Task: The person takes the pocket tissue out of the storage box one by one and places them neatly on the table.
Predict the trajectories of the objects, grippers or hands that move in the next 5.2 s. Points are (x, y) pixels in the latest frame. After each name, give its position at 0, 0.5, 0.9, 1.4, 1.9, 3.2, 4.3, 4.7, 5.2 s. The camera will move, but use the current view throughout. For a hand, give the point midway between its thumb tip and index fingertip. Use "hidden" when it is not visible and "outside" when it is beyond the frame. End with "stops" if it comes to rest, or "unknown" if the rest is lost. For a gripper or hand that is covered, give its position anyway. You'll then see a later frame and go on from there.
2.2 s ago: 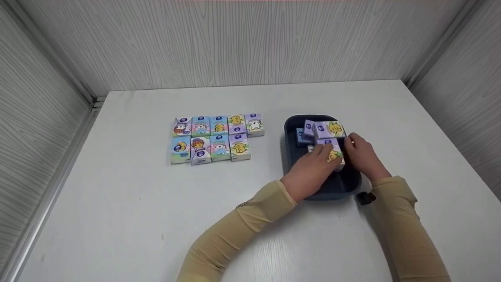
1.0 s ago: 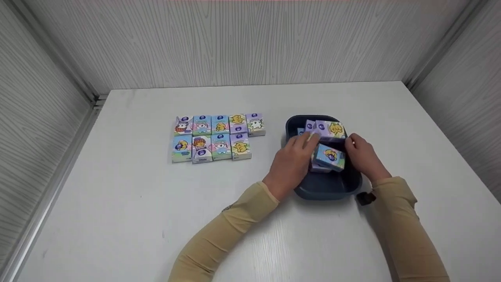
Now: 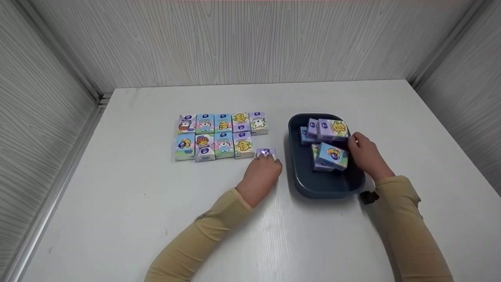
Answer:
purple tissue pack with yellow cartoon: (266, 157) (263, 147) (261, 143) stops
blue tissue pack with yellow cartoon: (333, 156) (333, 156) (333, 156) (333, 156) (333, 156) (330, 158) (330, 160) (327, 157) (304, 158)
left hand: (268, 162) (268, 151) (266, 146) (265, 143) (279, 138) (332, 163) (332, 157) (331, 154) (304, 154)

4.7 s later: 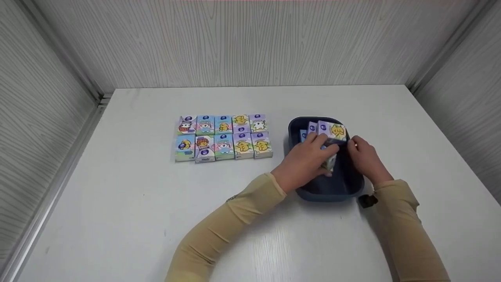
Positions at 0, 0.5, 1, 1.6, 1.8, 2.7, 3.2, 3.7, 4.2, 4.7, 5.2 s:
blue tissue pack with yellow cartoon: (326, 160) (304, 160) (263, 170) (219, 180) (206, 179) (182, 170) stops
purple tissue pack with yellow cartoon: (332, 131) (332, 131) (332, 131) (332, 131) (332, 131) (332, 131) (332, 131) (332, 131) (332, 131) (329, 136) (327, 141)
left hand: (330, 158) (304, 157) (254, 174) (217, 192) (203, 191) (181, 180) (191, 173) (273, 152) (321, 131) (322, 138) (329, 145)

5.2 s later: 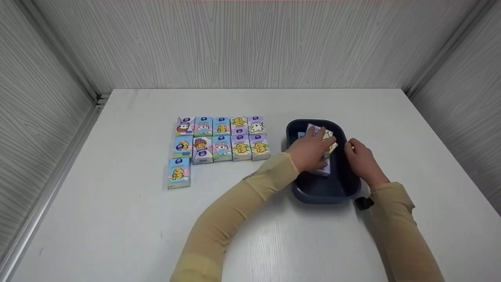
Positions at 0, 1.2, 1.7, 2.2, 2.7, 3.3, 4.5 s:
purple tissue pack with yellow cartoon: (325, 143) (323, 152) (265, 184) (243, 184) (221, 179) (205, 171) (200, 172)
left hand: (326, 148) (320, 147) (266, 177) (254, 199) (229, 191) (210, 188) (283, 161)

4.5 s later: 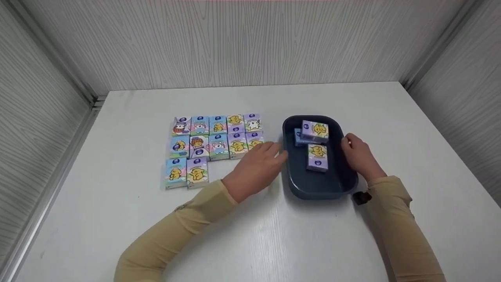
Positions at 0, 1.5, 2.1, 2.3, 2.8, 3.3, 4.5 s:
purple tissue pack with yellow cartoon: (317, 157) (317, 158) (317, 160) (321, 158) (317, 152) (271, 177) (230, 179)
left hand: (280, 158) (317, 168) (321, 154) (322, 151) (311, 145) (275, 170) (235, 186)

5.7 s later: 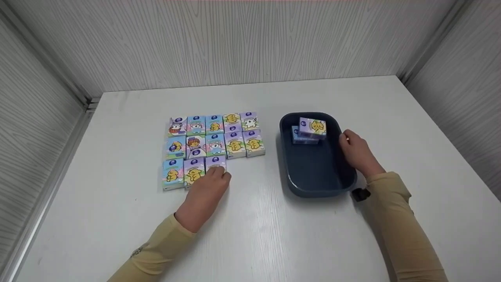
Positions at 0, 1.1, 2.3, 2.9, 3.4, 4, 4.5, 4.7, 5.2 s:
purple tissue pack with yellow cartoon and girl: (312, 127) (312, 127) (312, 140) (309, 151) (302, 141) (253, 164) (248, 177) (246, 173) (238, 166)
left hand: (220, 181) (287, 137) (303, 139) (305, 139) (294, 137) (250, 160) (247, 181) (246, 181) (239, 173)

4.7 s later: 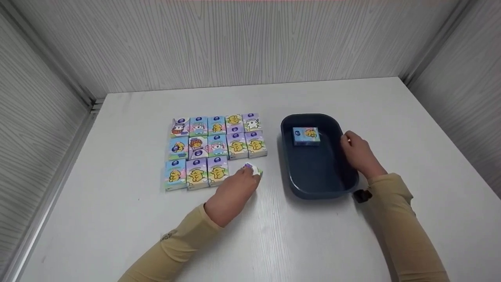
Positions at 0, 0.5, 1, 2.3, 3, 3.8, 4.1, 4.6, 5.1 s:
purple tissue pack with yellow cartoon and girl: (248, 174) (240, 167) stops
blue tissue pack with yellow cartoon: (306, 136) (306, 136) (306, 136) (307, 135) (314, 151) (322, 147) (311, 138) (265, 166) hidden
left hand: (248, 181) (241, 174) (252, 167) (308, 144) (316, 159) (316, 145) (308, 135) (269, 155) (271, 174)

